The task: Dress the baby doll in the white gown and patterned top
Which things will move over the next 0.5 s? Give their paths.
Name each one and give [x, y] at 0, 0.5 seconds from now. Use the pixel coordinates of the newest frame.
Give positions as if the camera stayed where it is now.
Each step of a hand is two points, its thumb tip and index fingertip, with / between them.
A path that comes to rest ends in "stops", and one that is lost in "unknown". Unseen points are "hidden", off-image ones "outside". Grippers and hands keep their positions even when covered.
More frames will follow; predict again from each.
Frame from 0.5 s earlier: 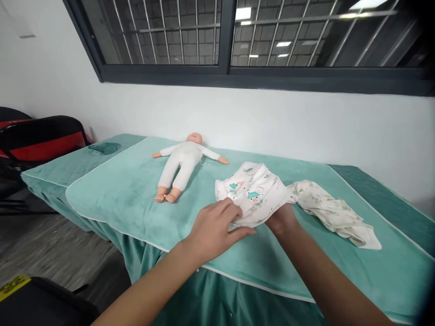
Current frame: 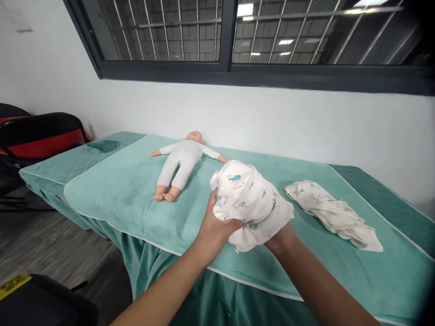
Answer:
left hand: [250, 219]/[226, 185] [240, 218]/[228, 190]

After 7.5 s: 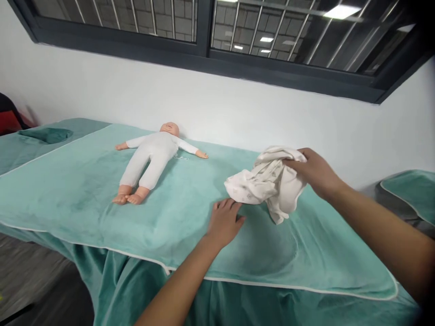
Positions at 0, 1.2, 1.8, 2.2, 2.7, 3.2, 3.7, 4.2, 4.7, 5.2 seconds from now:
cream patterned baby top: [265, 179] [212, 178] [213, 190] [216, 190] [218, 189] [216, 192] [216, 192] [220, 195] [215, 209] [250, 186]
cream patterned baby pants: [284, 193] [263, 212] [268, 220] [303, 216] [293, 210] [303, 218] stops
left hand: [243, 217]/[243, 204] [215, 198]/[204, 187] [214, 197]/[201, 184] [214, 197]/[201, 183] [216, 197]/[205, 184] [208, 216]/[209, 206] [192, 199]/[195, 191] [202, 183]/[206, 183] [205, 153]/[210, 148] [212, 146]/[224, 134]
right hand: [283, 159]/[289, 158] [234, 164]/[231, 160] [253, 218]/[252, 207] [298, 207]/[295, 197] [288, 208]/[285, 197] [263, 212]/[260, 195] [252, 181]/[253, 177] [226, 179]/[222, 167] [239, 156]/[241, 157] [271, 151]/[266, 155]

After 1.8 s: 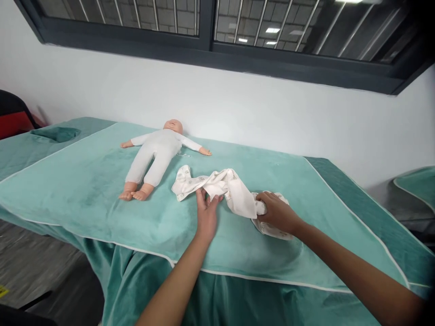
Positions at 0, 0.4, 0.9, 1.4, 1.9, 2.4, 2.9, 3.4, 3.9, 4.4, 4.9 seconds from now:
cream patterned baby top: [216, 187] [219, 187] [221, 186] [220, 188] [220, 188] [223, 191] [222, 210] [270, 190] [240, 192] [235, 199] [227, 199]
cream patterned baby pants: [272, 217] [308, 214] [298, 207] [311, 215] stops
left hand: [217, 193]/[204, 181] [217, 194]/[204, 180] [219, 194]/[208, 181] [211, 213]/[212, 202] [195, 196]/[198, 188] [205, 180]/[209, 180] [207, 149]/[213, 144] [214, 142]/[227, 129] [193, 162]/[193, 159] [199, 164]/[196, 157] [217, 175]/[211, 170]
right hand: [256, 215]/[256, 204] [303, 204]/[300, 194] [293, 205]/[290, 194] [267, 209]/[264, 192] [256, 178]/[256, 174] [229, 176]/[225, 164] [243, 152]/[245, 153] [276, 146]/[271, 151] [291, 171]/[278, 166] [273, 173]/[265, 167] [233, 181]/[239, 172]

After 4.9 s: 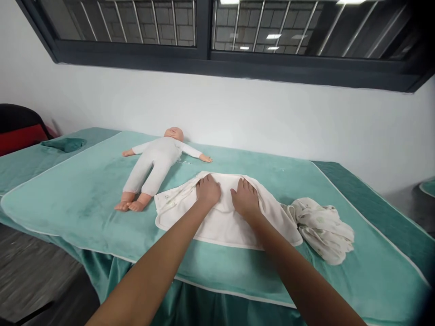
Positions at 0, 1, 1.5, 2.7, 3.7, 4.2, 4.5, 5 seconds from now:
cream patterned baby top: [226, 210] [228, 193] [228, 193] [228, 193] [234, 198] [230, 197] stops
left hand: [217, 183]/[212, 178] [222, 175]/[214, 168] [223, 173]/[213, 163] [226, 187]/[226, 177] [227, 185]/[226, 176] [230, 186]/[227, 175] [222, 184]/[219, 175] [221, 188]/[219, 179]
right hand: [234, 189]/[240, 179] [233, 179]/[233, 174] [228, 176]/[237, 167] [231, 221]/[227, 206] [290, 186]/[294, 181] [281, 195]/[280, 189] [238, 195]/[235, 185] [226, 180]/[232, 174]

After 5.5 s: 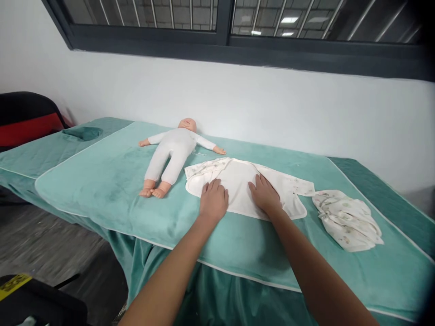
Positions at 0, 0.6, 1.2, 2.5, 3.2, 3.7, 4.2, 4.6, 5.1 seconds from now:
left hand: [226, 190]/[225, 190] [207, 193]/[200, 190] [215, 197]/[208, 195] [205, 195]/[205, 195] [202, 200]/[207, 195] [204, 200]/[207, 195] [204, 204]/[210, 203] stops
right hand: [251, 182]/[257, 175] [251, 194]/[257, 184] [250, 194]/[256, 184] [209, 183]/[216, 173] [233, 177]/[230, 170] [208, 177]/[218, 170] [227, 173]/[227, 165] [245, 174]/[244, 168] [242, 186]/[246, 176]

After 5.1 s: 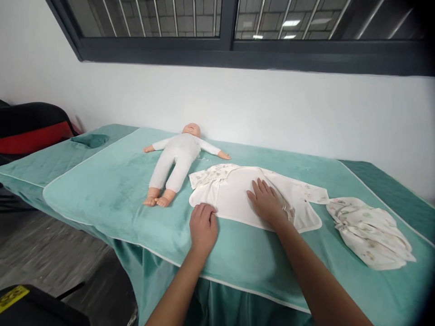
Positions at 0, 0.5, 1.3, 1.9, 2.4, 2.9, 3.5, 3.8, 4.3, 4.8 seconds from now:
baby doll in white bodysuit: [181, 151] [181, 151] [181, 157] [236, 175] [256, 192] [257, 194] [260, 193] [261, 193] stops
cream patterned baby top: [253, 197] [253, 197] [253, 197] [253, 197] [253, 197] [253, 197] [227, 198] [224, 196] stops
left hand: [210, 213]/[217, 214] [174, 185]/[173, 170] [171, 154]/[176, 151] [226, 175]/[220, 159] [252, 194]/[242, 178] [239, 189]/[236, 182] [216, 175]/[216, 174] [206, 168]/[204, 172] [212, 173]/[214, 176] [213, 175]/[216, 175]
right hand: [249, 192]/[253, 181] [212, 170]/[216, 161] [185, 131]/[192, 137] [232, 138]/[234, 144] [256, 155]/[263, 152] [230, 162]/[229, 156] [217, 164]/[220, 164] [215, 170]/[222, 173] [215, 172]/[223, 172] [225, 167]/[224, 165]

